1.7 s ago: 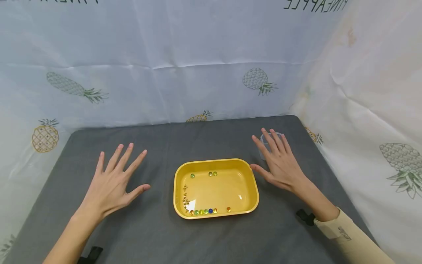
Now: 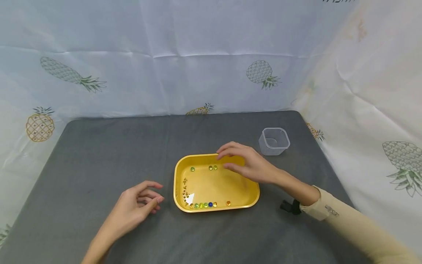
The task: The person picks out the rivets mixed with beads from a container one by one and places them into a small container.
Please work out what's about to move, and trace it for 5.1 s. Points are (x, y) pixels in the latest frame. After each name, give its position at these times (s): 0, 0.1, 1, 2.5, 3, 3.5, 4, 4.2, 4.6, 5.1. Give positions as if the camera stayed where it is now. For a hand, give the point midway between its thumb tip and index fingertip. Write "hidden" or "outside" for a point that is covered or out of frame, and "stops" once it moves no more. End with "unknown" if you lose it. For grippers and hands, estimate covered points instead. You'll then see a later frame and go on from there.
left hand: (161, 197) (162, 198) (174, 195) stops
right hand: (220, 166) (217, 167) (188, 179) (186, 197) (186, 199) (187, 199) (188, 200) (188, 198) stops

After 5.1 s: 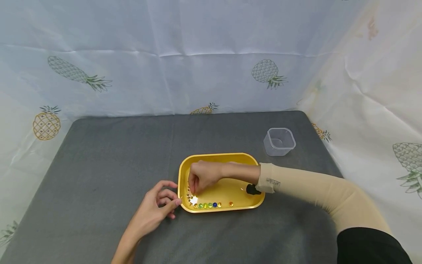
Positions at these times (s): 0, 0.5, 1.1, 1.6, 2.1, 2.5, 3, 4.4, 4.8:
small brass rivet: hidden (193, 189) (202, 174) (217, 163) (237, 153) (244, 150) (255, 146) (274, 137) (278, 136)
right hand: (194, 196) (194, 192) (201, 177) (217, 166) (239, 156) (246, 153) (258, 149) (277, 138) (281, 136)

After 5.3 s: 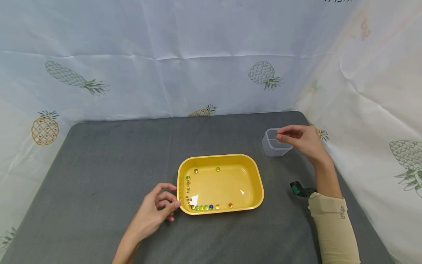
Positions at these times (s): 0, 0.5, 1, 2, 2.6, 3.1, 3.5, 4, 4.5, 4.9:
right hand: (280, 136) (279, 137) (279, 137) (278, 137) (278, 137) (275, 135) (268, 133) (255, 132) (238, 134) (223, 143)

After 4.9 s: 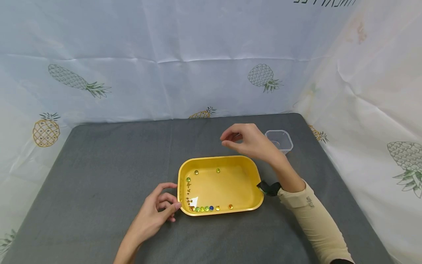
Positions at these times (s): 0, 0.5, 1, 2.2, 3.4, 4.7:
right hand: (223, 144) (207, 152) (194, 163) (185, 189) (187, 194) (189, 194)

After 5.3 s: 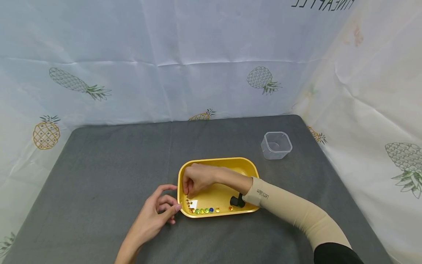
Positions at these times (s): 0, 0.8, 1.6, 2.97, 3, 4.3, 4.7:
small brass rivet: hidden hidden (190, 198) (197, 176) (197, 176) (213, 159) (216, 156)
right hand: (187, 198) (186, 199) (188, 198) (197, 177) (198, 177) (214, 161) (219, 158)

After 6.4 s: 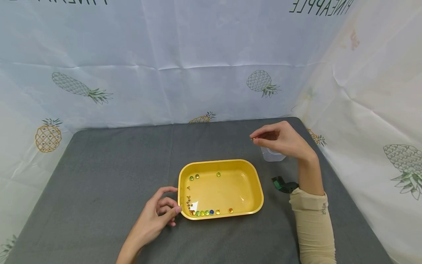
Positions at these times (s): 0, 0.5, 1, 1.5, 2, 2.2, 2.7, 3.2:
small brass rivet: (251, 139) (263, 138) (270, 137) (276, 137) (278, 138) stops
right hand: (255, 142) (265, 140) (273, 139) (278, 138) stops

